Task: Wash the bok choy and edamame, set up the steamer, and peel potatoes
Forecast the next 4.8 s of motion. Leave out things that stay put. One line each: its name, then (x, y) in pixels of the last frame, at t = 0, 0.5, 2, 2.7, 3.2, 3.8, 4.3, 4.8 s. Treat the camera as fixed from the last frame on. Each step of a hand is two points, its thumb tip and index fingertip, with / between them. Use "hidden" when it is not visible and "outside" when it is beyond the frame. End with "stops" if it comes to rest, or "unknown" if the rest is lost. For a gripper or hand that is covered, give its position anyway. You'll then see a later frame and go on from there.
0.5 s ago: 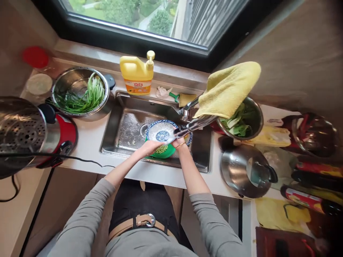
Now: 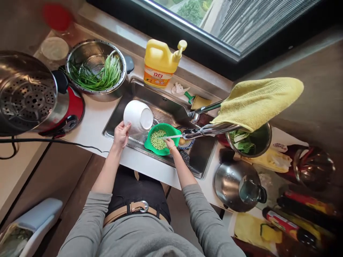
blue and white patterned bowl: (138, 118) (94, 135) (90, 137) stops
shelled edamame beans: (159, 139) (159, 139) (163, 137) (164, 136) (160, 137) (165, 139) (136, 136) (86, 138)
left hand: (133, 123)/(135, 121) (109, 144)/(110, 138) (163, 132)/(166, 129) (161, 129)/(163, 125) (156, 132)/(160, 127) (162, 141)/(166, 133) unknown

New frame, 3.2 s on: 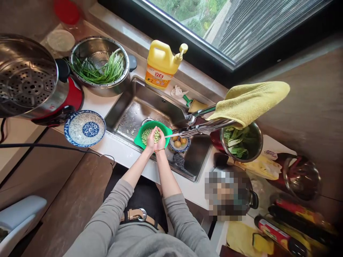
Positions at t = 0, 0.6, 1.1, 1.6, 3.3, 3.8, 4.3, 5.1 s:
shelled edamame beans: (156, 136) (160, 136) (128, 131) (73, 128) (155, 133) (158, 136) (156, 135) (158, 132)
left hand: (153, 130)/(158, 126) (158, 137)/(163, 130) unknown
right hand: (160, 131)/(157, 127) (161, 138)/(165, 127) (131, 129)/(131, 121) (91, 121)/(89, 115) unknown

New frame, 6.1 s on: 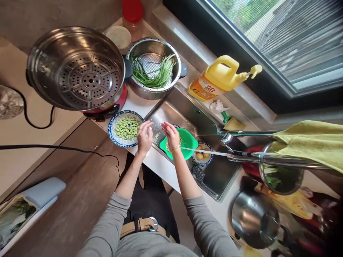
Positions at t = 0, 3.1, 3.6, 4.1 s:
shelled edamame beans: (126, 128) (197, 146) (183, 140) (168, 133)
left hand: (150, 128)/(153, 123) (197, 141)/(200, 135) unknown
right hand: (167, 127)/(163, 123) (201, 143)/(196, 135) unknown

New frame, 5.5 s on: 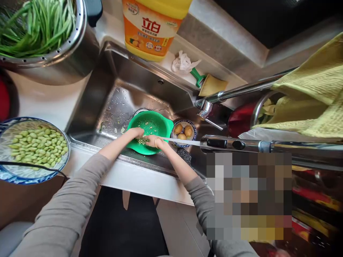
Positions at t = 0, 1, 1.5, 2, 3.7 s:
shelled edamame beans: (144, 139) (143, 138) (142, 138) (153, 136) (164, 144)
right hand: (146, 142)/(141, 136) (140, 145)/(144, 138) (147, 133)/(143, 134) (158, 128)/(150, 122) (167, 130)/(165, 137)

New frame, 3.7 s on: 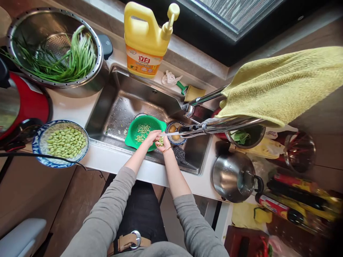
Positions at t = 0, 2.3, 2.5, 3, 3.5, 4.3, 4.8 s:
green plastic colander: (145, 133) (145, 134) (146, 133) (157, 128) (157, 126) (157, 127) (144, 122)
shelled edamame beans: (160, 141) (141, 134) (141, 132) (144, 126) (147, 130) (149, 133) (136, 128)
left hand: (162, 132)/(162, 131) (134, 133)/(133, 129) (136, 132)/(138, 128) (137, 129)/(141, 121) (137, 131)/(138, 123) (138, 136)/(139, 129) (127, 133)/(124, 122)
right hand: (162, 130)/(161, 134) (146, 134)/(146, 127) (142, 133)/(146, 125) (145, 131)/(146, 121) (149, 135)/(149, 127) (150, 135)/(150, 134) (154, 132)/(154, 132)

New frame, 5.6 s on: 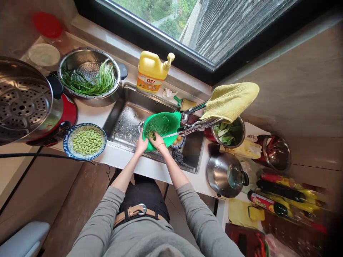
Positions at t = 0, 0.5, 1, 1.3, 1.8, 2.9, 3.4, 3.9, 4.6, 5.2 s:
green plastic colander: (161, 129) (163, 131) (155, 131) (158, 132) (160, 134) (148, 131) (147, 130) (146, 129) (161, 135) (164, 131)
shelled edamame beans: (152, 135) (152, 136) (159, 134) (162, 136) (165, 139) (150, 132) (110, 133) (83, 143) (150, 140) (155, 137)
left hand: (147, 139)/(145, 131) (149, 140)/(145, 129) (142, 139)/(139, 131) (144, 140)/(142, 133) (145, 142)/(144, 135) (135, 142)/(134, 134) unknown
right hand: (149, 137)/(153, 132) (149, 134)/(148, 135) (160, 130)/(159, 130) (164, 133)/(162, 129) (165, 135)/(165, 132) (155, 127)/(149, 122) (109, 127)/(101, 123) (137, 123)/(130, 120) (154, 138)/(154, 136) (154, 140)/(154, 138)

